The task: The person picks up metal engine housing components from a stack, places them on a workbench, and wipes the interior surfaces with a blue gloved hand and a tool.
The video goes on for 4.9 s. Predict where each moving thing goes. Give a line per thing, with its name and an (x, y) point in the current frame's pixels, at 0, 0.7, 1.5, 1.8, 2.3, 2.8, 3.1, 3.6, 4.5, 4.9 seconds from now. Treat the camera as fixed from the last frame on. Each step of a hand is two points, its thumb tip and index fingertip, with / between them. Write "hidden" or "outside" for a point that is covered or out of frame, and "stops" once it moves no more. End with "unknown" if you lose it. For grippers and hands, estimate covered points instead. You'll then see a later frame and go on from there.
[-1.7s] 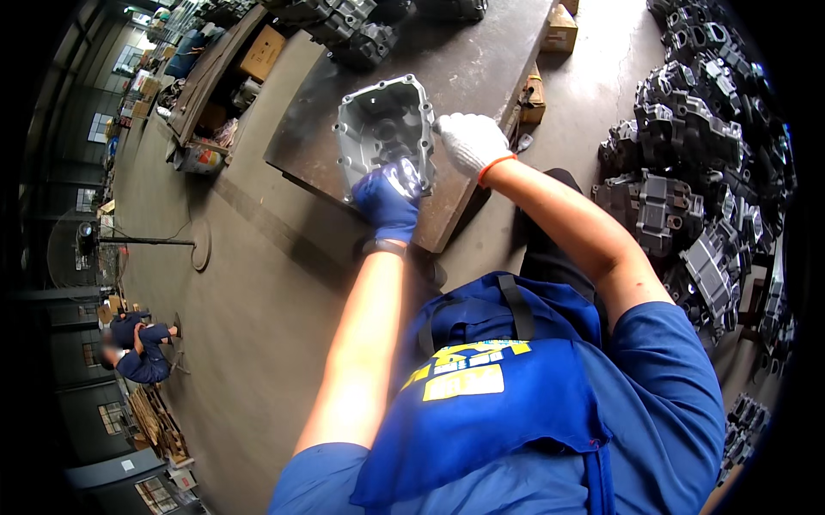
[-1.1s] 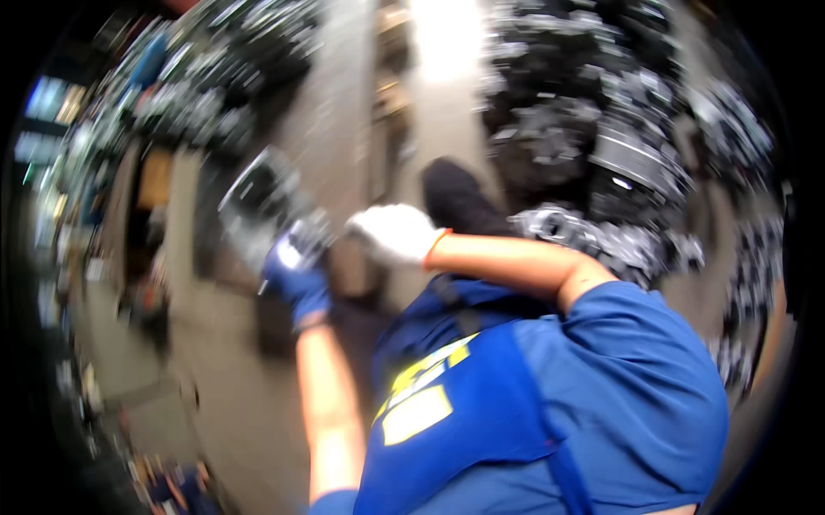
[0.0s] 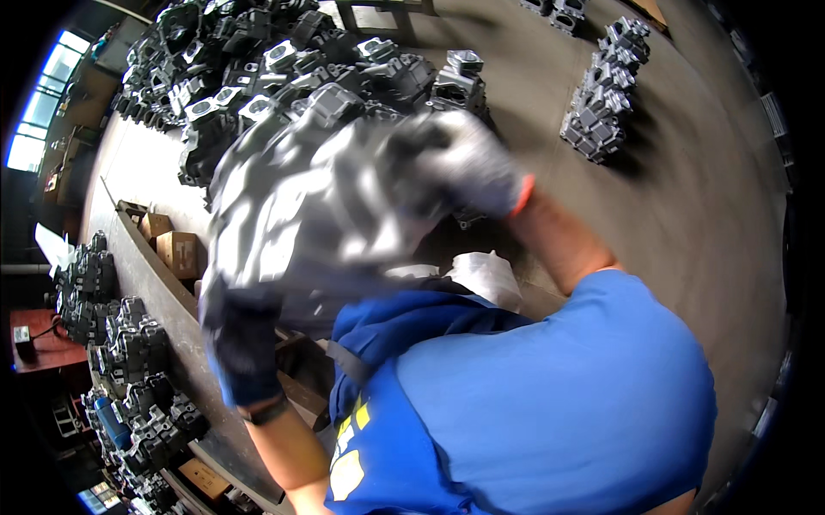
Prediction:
silver metal engine housing: (322, 212) (553, 224) (517, 231) (517, 231) hidden hidden hidden hidden hidden hidden
silver metal engine housing: (163, 432) (163, 432) (163, 432) (163, 432) (163, 432) (163, 432) (163, 432) (170, 426) (176, 418) (176, 429)
silver metal engine housing: (185, 416) (185, 416) (185, 416) (185, 416) (185, 416) (185, 416) (185, 416) (191, 410) stops
blue-handled deburring tool: hidden hidden (248, 236) (242, 353) (224, 357) (235, 377) (215, 375) (207, 358) (207, 363) (213, 369)
left hand: (216, 291)/(226, 256) (202, 368)/(209, 353) (280, 297)/(306, 282) (273, 346)/(278, 330) (253, 385)/(269, 377) (202, 442)/(204, 439) (152, 462)/(151, 473) (139, 466)/(131, 470) (141, 457)/(135, 459) (141, 492)/(137, 490)
right hand: (406, 172)/(385, 165) (559, 202)/(564, 191) (243, 191)/(212, 205) (220, 328)/(207, 340) (203, 352)/(203, 359) (224, 384)/(229, 382) (201, 376)/(209, 380) (193, 360)/(203, 362) (195, 367)/(201, 369) (203, 375)/(206, 376)

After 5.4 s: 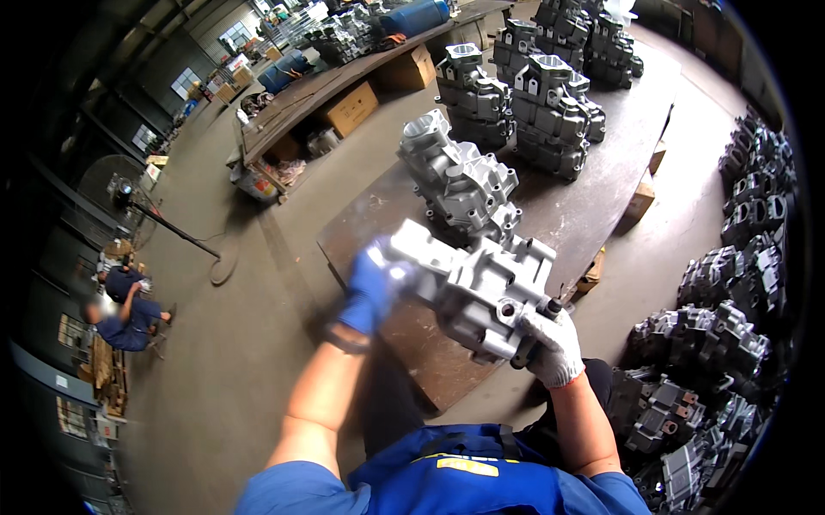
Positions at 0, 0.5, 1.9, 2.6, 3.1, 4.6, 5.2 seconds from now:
silver metal engine housing: (480, 291) (481, 310) (449, 303) (442, 292) (449, 306) (459, 308) (459, 308)
blue-handled deburring tool: (536, 333) (460, 302) (530, 299) (500, 313) (504, 316) (538, 376) (543, 360)
left hand: (407, 259)/(408, 253) (429, 313)/(436, 281) (460, 345)/(453, 333) (374, 246)/(369, 259) (386, 247)/(387, 243) (435, 340)/(411, 281) (438, 336)/(441, 307)
right hand: (522, 317)/(509, 299) (439, 316)/(441, 300) (526, 305)/(533, 296) (496, 316)/(505, 301) (499, 320)/(508, 305) (539, 356)/(537, 345) (532, 363)/(533, 352)

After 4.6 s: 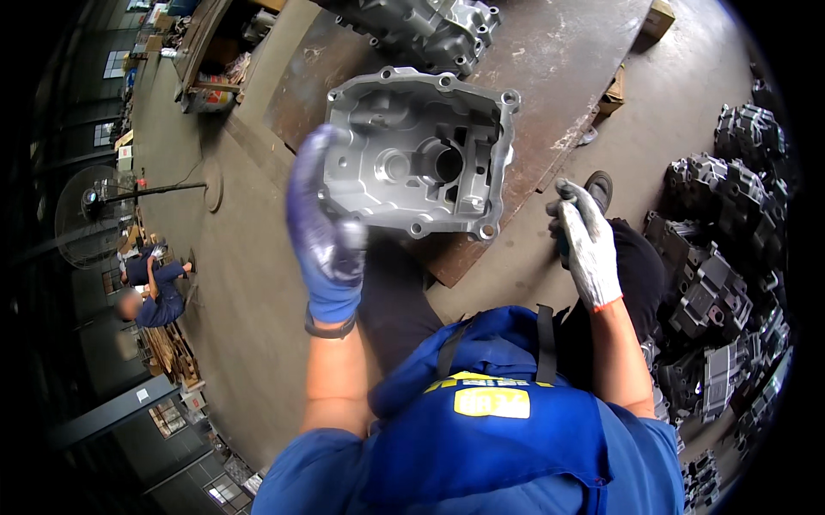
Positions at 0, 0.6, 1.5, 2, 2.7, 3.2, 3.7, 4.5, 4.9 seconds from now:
silver metal engine housing: (419, 154) (419, 154) (427, 158) (390, 157) (384, 160) (397, 157) (412, 157) (429, 139) (431, 134)
blue-handled deburring tool: (565, 234) (569, 218) (557, 225) (521, 233) (489, 161) (512, 190) (560, 205) (545, 113) (531, 122)
left hand: (365, 228)/(321, 136) (398, 202)/(392, 157) (398, 237)/(408, 207) (417, 232)/(421, 209) (424, 222)/(418, 217) (419, 229)/(424, 218) (419, 233)/(427, 210) (457, 213)/(448, 192) (449, 203)/(444, 184)
right hand: (563, 206)/(557, 187) (553, 222)/(553, 203) (552, 222)/(543, 212) (446, 226)/(472, 228) (440, 175)/(458, 185) (460, 209)/(469, 219) (487, 167)/(496, 105) (544, 121)/(555, 112) (554, 140)/(549, 131)

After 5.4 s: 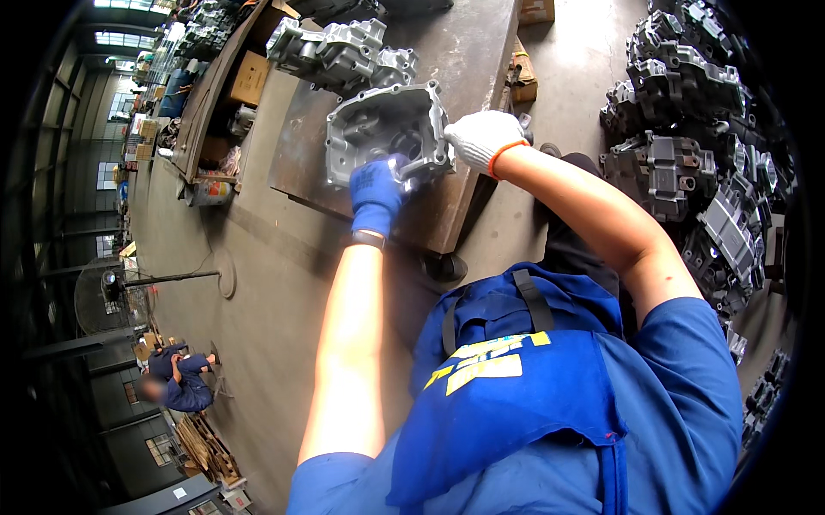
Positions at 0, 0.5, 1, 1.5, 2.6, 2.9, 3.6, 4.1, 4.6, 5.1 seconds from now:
blue-handled deburring tool: (450, 134) (504, 121) (468, 104) (437, 83) (450, 142) (487, 107) (473, 107) (468, 103) (459, 109) (462, 127)
left hand: (413, 180)/(407, 167) (392, 156)/(382, 138) (400, 168)/(395, 182) (398, 170)/(397, 185) (402, 161)/(400, 172) (406, 137)/(410, 139) (404, 146)/(402, 163) stops
right hand: (465, 142)/(464, 142) (502, 135)/(499, 117) (462, 111)/(464, 96) (443, 88)/(446, 89) (463, 148)/(459, 141) (485, 112)/(479, 102) (471, 116)/(468, 100) (474, 105)/(467, 103) (472, 111)/(467, 108) (473, 130)/(470, 127)

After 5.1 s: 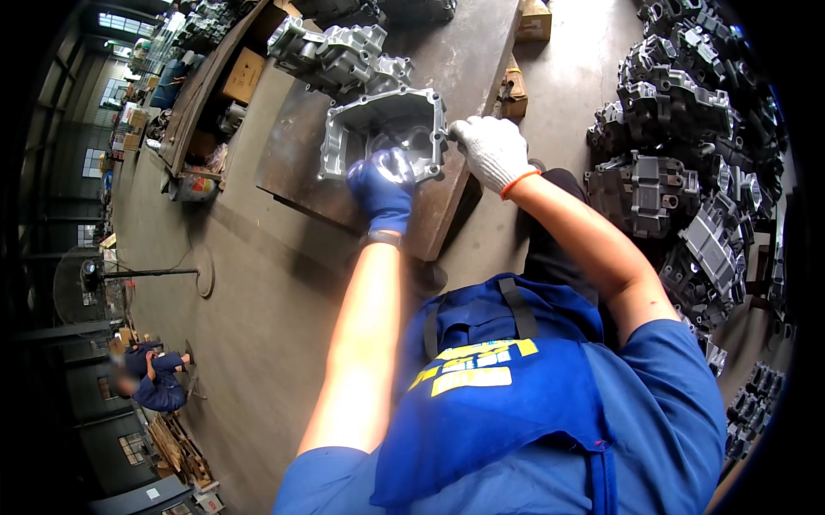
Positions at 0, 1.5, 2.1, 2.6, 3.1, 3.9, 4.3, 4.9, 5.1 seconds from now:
silver metal engine housing: (383, 136) (370, 133) (370, 137) (385, 156) (611, 215) (715, 348) (701, 339) hidden hidden
blue-handled deburring tool: (454, 135) (430, 114) (422, 184) (481, 193) hidden hidden hidden hidden (494, 91)
left hand: (397, 149)/(392, 167) (390, 154)/(393, 178) (391, 158)/(391, 171) (369, 152)/(366, 150) (463, 115)/(483, 98) (357, 165)/(366, 157) (368, 188)/(378, 179) (381, 176)/(390, 171) (364, 182)/(376, 174)
right hand: (464, 139)/(462, 136) (440, 117)/(441, 114) (430, 187)/(431, 180) (474, 205)/(473, 191) (664, 300)/(677, 247) (735, 347)/(738, 345) (718, 327)/(724, 329) (637, 136)/(639, 121) (478, 95)/(474, 78)

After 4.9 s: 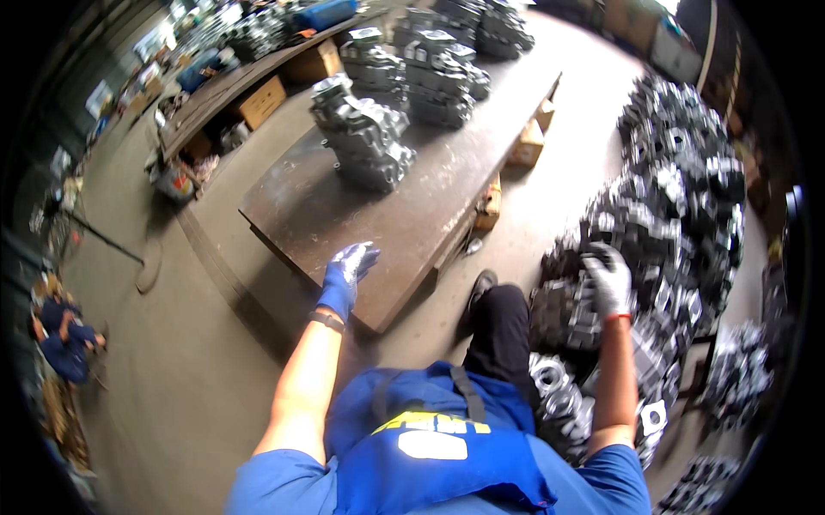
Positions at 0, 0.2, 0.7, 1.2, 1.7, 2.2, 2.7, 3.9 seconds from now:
silver metal engine housing: (357, 125) (357, 125) (359, 126) (355, 120) (358, 189) (384, 220) (349, 243) (333, 238)
blue-handled deburring tool: hidden (480, 203) (394, 183) (385, 171) (390, 184) (401, 221) (326, 251) (392, 210)
left hand: (363, 245)/(371, 244) (347, 245)/(358, 243) (327, 123)/(309, 104) (328, 101)/(323, 86) (317, 212)/(317, 205) (365, 212)/(352, 196) (303, 232)/(309, 223) (357, 280)/(344, 276)
right hand: (587, 259)/(593, 247) (466, 202)/(468, 188) (389, 158)/(389, 158) (379, 144)/(376, 139) (365, 173)/(358, 173) (385, 227)/(383, 226) (310, 262)/(316, 238) (394, 211)/(400, 212)

